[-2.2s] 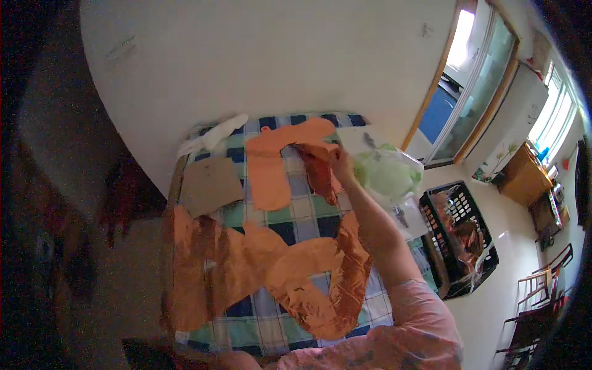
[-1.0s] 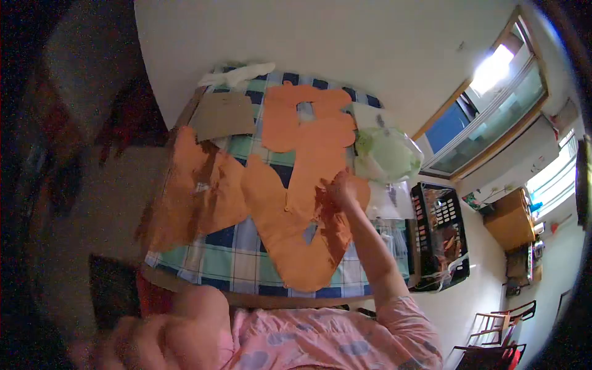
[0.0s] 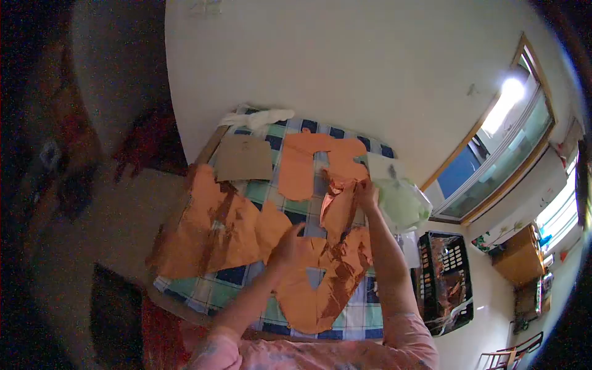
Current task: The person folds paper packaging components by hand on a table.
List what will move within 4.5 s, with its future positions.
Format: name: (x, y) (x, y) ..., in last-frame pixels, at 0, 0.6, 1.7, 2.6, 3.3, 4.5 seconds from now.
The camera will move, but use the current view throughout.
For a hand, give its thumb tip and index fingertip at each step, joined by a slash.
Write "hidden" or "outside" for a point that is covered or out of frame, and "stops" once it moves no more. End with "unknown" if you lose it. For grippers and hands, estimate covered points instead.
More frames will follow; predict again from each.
copper foil letter balloon: (339, 202) (331, 252) (318, 261) stops
left hand: (306, 236)/(303, 230) (321, 275)/(318, 276) (282, 301)/(280, 285) (291, 309)/(298, 293) (292, 311)/(298, 296) (289, 187)/(285, 186)
right hand: (357, 184)/(359, 186) (355, 234)/(357, 229) (317, 269)/(323, 254) (315, 271)/(321, 256) (319, 256)/(325, 240) (298, 197)/(296, 189)

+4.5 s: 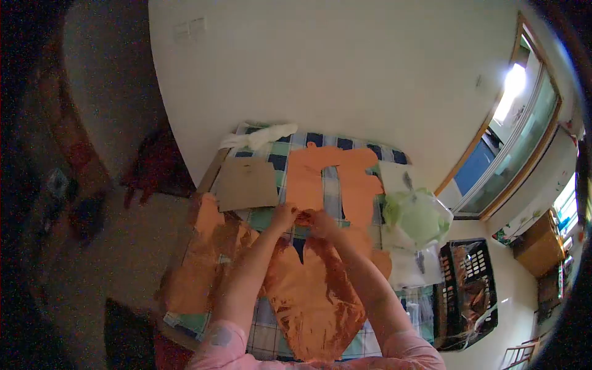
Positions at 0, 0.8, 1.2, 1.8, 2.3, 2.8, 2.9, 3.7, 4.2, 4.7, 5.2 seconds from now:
copper foil letter balloon: (305, 173) (304, 173) (305, 172) (306, 174) (305, 173) (317, 159) (333, 132) (417, 164) (378, 203) (368, 208) (347, 273)
left hand: (298, 212)/(294, 211) (295, 217)/(293, 217) (297, 209)/(297, 204) (301, 216)/(301, 214) (304, 207)/(300, 207) (308, 225)/(305, 217) (306, 223)/(304, 216) (334, 216)/(326, 189) (380, 195)/(379, 172) (369, 191)/(365, 192) (331, 305)/(341, 302)
right hand: (309, 222)/(306, 213) (305, 220)/(303, 213) (309, 213)/(308, 207) (319, 202)/(319, 204) (313, 207)/(311, 205) (350, 147)/(351, 143) (370, 123)/(368, 120) (455, 124)/(456, 119) (435, 157)/(427, 153) (371, 264)/(363, 249) (376, 245)/(374, 231)

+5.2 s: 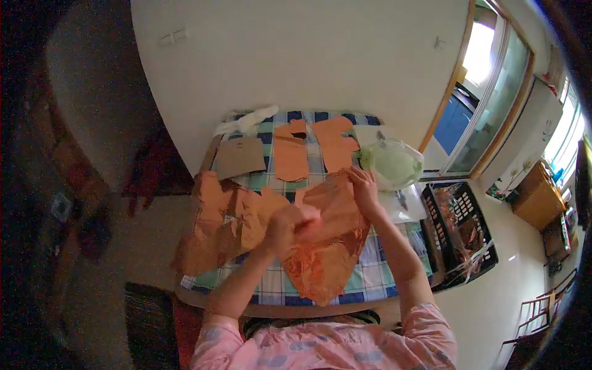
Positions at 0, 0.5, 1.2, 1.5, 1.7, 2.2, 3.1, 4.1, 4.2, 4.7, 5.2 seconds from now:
copper foil letter balloon: (328, 208) (326, 232) (323, 239) (322, 239) (322, 238) (321, 238) (323, 240) (330, 236) stops
left hand: (310, 222)/(318, 217) (310, 267)/(315, 260) (307, 269)/(312, 261) (302, 272)/(309, 264) (301, 267)/(308, 259) (303, 266)/(308, 259) (304, 268)/(309, 250) (328, 264)/(326, 244) (329, 265)/(326, 244) (327, 260)/(324, 243) (327, 242)/(327, 226)
right hand: (351, 183)/(347, 171) (348, 240)/(347, 225) (348, 241)/(345, 226) (347, 240)/(345, 227) (347, 238)/(345, 226) (347, 242)/(345, 229) (348, 241)/(345, 230) (351, 234)/(351, 221) (349, 241)/(350, 226) (338, 248)/(333, 233) (338, 245)/(335, 232)

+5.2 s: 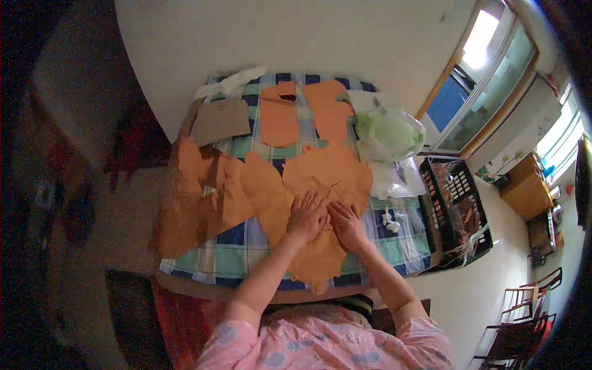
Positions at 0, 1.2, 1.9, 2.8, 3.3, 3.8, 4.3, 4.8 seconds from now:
copper foil letter balloon: hidden hidden hidden (338, 195) (340, 172) (344, 179) (346, 181) (327, 178)
copper foil letter balloon: (324, 208) (314, 235) (318, 232) (317, 229) (319, 235) stops
right hand: (335, 220)/(333, 205) (327, 295)/(319, 286) (328, 294)/(320, 290) (343, 155)/(349, 148) (343, 194)/(342, 186) (347, 177)/(350, 167) (347, 153)/(357, 153) (343, 171)/(341, 165)

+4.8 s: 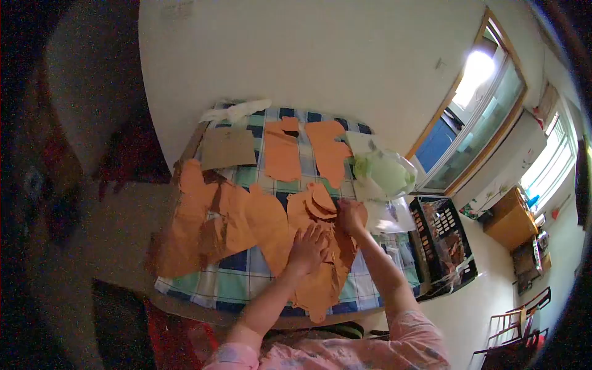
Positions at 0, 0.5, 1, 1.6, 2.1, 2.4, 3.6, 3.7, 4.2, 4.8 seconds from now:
copper foil letter balloon: (324, 213) (315, 212) (312, 207) (317, 239) (315, 237) (316, 244) hidden hidden hidden hidden
left hand: (324, 247)/(322, 228) (325, 248)/(323, 232) (326, 232)/(324, 219) (314, 221)/(316, 211) (323, 205)/(321, 190) (322, 210)/(320, 196) (323, 239)/(318, 212) (326, 230)/(316, 206) (307, 206)/(303, 193) (322, 230)/(323, 215)
right hand: (339, 208)/(338, 201) (330, 227)/(325, 218) (328, 234)/(325, 222) (329, 234)/(328, 220) (327, 235)/(325, 223) (327, 235)/(325, 222) (336, 240)/(333, 223) (330, 244)/(327, 227) (327, 247)/(326, 231) (335, 264)/(326, 254)

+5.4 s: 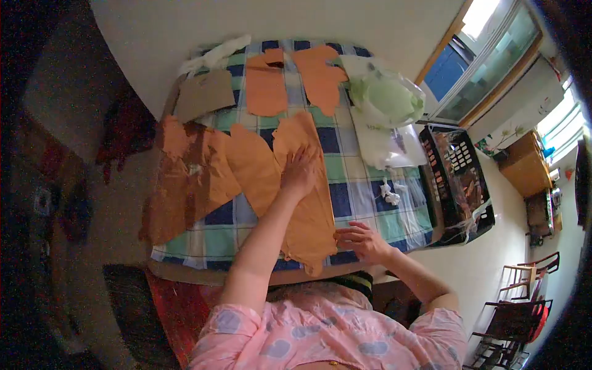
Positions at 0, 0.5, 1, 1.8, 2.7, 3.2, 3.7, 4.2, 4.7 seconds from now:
V-shaped copper foil balloon: (265, 180) (261, 175) (270, 189) (305, 192) stops
left hand: (313, 168)/(315, 149) (311, 164)/(309, 149) (236, 192)/(239, 184) (299, 177)/(293, 159) (296, 245)/(296, 218) (284, 235)/(286, 219) (281, 169)/(278, 152) (293, 251)/(286, 220) (220, 129)/(216, 116)
right hand: (357, 250)/(339, 245) (318, 174)/(316, 156) (314, 176)/(313, 159) (314, 176)/(313, 158) (307, 168)/(308, 152) stops

